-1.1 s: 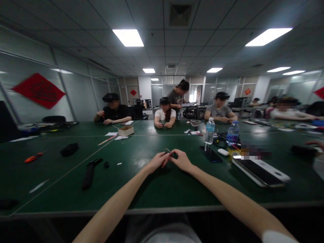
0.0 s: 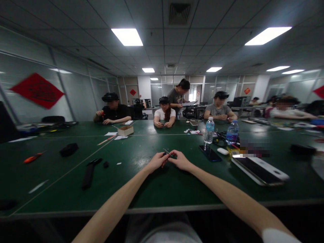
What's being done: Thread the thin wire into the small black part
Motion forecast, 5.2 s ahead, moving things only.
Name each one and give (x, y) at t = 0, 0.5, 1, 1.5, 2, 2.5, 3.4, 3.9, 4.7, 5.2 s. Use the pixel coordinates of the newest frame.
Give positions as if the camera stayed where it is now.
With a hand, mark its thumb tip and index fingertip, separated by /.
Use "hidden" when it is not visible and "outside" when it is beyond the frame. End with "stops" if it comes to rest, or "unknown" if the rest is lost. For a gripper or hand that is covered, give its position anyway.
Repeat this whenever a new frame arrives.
left hand: (169, 155)/(168, 160) (169, 155)/(169, 159) (166, 152)/(166, 155) (162, 149)/(164, 152) (164, 150)/(165, 152) (164, 154)/(165, 151) (163, 154)/(164, 156) (164, 155)/(164, 158) (163, 155)/(164, 153) (163, 154)/(164, 153)

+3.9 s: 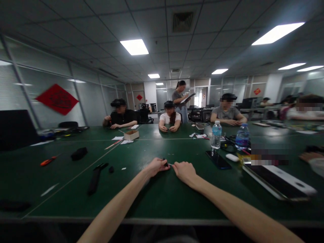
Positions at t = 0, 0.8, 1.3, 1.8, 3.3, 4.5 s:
thin wire-like metal tool with black handle: (174, 165) (176, 165) (176, 165) (176, 165) (188, 157) (180, 157)
right hand: (173, 165)/(177, 167) (177, 169)/(175, 167) (177, 170)/(176, 166) (177, 167)/(178, 167) (186, 163)/(188, 162) (175, 162)/(176, 160)

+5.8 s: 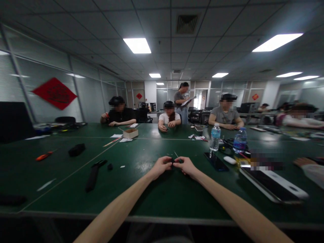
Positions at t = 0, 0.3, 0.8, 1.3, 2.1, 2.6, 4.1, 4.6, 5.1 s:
small black plastic part: (172, 161) (173, 161) (172, 162) (172, 161) (167, 156) (167, 158) (173, 165) (166, 160) (163, 160)
thin wire-like metal tool with black handle: (179, 159) (179, 159) (178, 159) (178, 159) (178, 157) (177, 162) (177, 155) (178, 159) (174, 162)
left hand: (173, 163)/(173, 159) (173, 163)/(173, 159) (174, 163)/(174, 161) (173, 162)/(173, 159) (168, 156)/(169, 155) (167, 157)/(170, 156) (174, 163)/(175, 164) (167, 156)/(169, 158) (164, 154)/(166, 161)
right hand: (174, 163)/(175, 161) (174, 164)/(175, 162) (174, 166)/(175, 164) (174, 166)/(174, 164) (181, 162)/(177, 158) (179, 166)/(175, 164) (177, 157)/(175, 158) (179, 163)/(176, 161) (176, 168)/(173, 164)

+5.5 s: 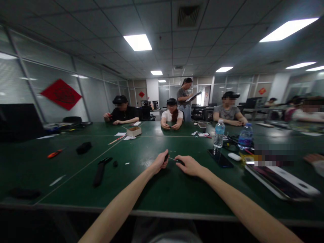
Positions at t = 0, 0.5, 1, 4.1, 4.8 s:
thin wire-like metal tool with black handle: (176, 160) (177, 159) (177, 159) (182, 154) (180, 156)
left hand: (168, 151)/(170, 158) (167, 151)/(168, 159) (167, 151)/(169, 159) (172, 156)/(169, 157) (171, 164)/(170, 162)
right hand: (178, 164)/(175, 161) (179, 163)/(176, 159) (178, 163)/(176, 160) (181, 157)/(184, 158) (180, 159)/(182, 160)

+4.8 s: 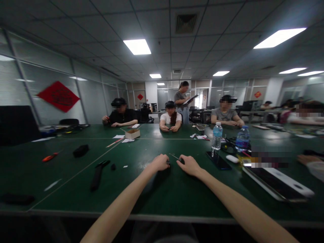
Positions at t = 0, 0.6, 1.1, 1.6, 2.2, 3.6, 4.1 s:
small black plastic part: (168, 163) (169, 163) (174, 163) (171, 158) (175, 161) (174, 161) (172, 162)
left hand: (170, 167)/(168, 164) (171, 167)/(172, 165) (177, 167)/(179, 162) (171, 159)/(173, 157) (175, 159)/(176, 159) (174, 159)/(176, 157) (172, 159)/(176, 162)

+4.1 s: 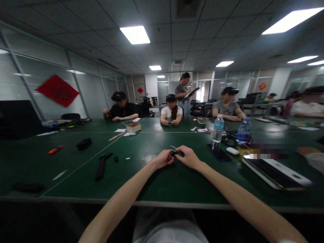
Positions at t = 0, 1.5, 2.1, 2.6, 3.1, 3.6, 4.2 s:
small black plastic part: (173, 153) (172, 155) (173, 155) (173, 154) (173, 155) (169, 150) (167, 148)

